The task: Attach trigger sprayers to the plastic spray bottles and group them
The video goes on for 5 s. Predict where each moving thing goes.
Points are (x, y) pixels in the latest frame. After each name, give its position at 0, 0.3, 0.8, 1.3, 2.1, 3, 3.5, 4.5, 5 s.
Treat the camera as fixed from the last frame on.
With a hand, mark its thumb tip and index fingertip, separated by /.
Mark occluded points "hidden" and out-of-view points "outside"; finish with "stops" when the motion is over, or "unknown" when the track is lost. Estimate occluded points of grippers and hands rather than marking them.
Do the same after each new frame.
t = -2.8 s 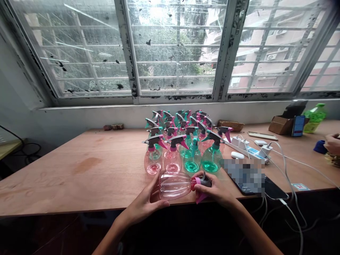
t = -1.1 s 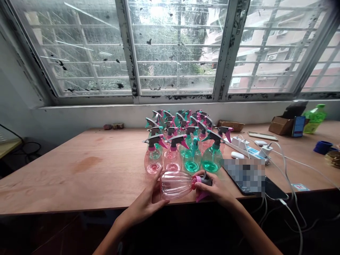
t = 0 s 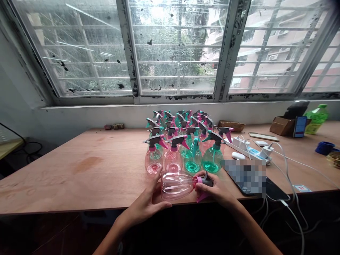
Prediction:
left hand: (169, 203)/(161, 166) (167, 198)/(160, 167) (167, 198)/(160, 166) (167, 198)/(161, 166) (169, 204)/(162, 167) (168, 202)/(163, 168) (167, 194)/(164, 169) stops

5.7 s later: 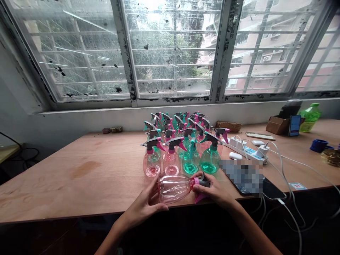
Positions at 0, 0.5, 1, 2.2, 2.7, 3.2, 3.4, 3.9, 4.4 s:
left hand: (167, 208)/(161, 170) (168, 211)/(161, 170) (166, 204)/(160, 170) (166, 202)/(159, 170) (166, 201)/(158, 170) (165, 200)/(159, 169) (168, 205)/(161, 170) stops

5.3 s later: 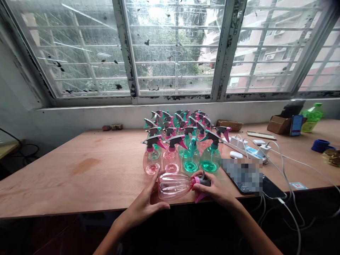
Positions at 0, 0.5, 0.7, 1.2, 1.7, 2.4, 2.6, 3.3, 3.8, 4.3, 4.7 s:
left hand: (168, 204)/(160, 168) (168, 203)/(158, 165) (167, 201)/(161, 167) (166, 201)/(161, 169) (166, 201)/(160, 168) (167, 201)/(159, 167) (167, 201)/(160, 167) (167, 203)/(160, 167) (168, 204)/(160, 167) (166, 202)/(159, 167) (165, 197)/(159, 167)

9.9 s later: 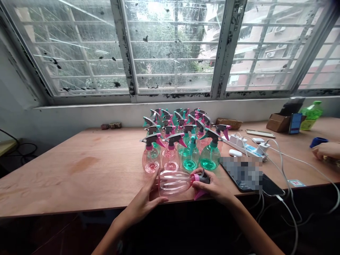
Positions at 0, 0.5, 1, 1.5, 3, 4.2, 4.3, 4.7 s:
clear pink spray bottle with trigger sprayer: (180, 182) (179, 182) (179, 181) (201, 181) (185, 182) stops
left hand: (166, 196)/(159, 166) (167, 197)/(161, 167) (166, 198)/(161, 167) (191, 200)/(181, 167) (175, 198)/(164, 162) (172, 194)/(165, 163) stops
right hand: (193, 183)/(193, 177) (193, 184)/(193, 177) (193, 182)/(193, 176) (215, 180)/(213, 176) (201, 183)/(201, 178) stops

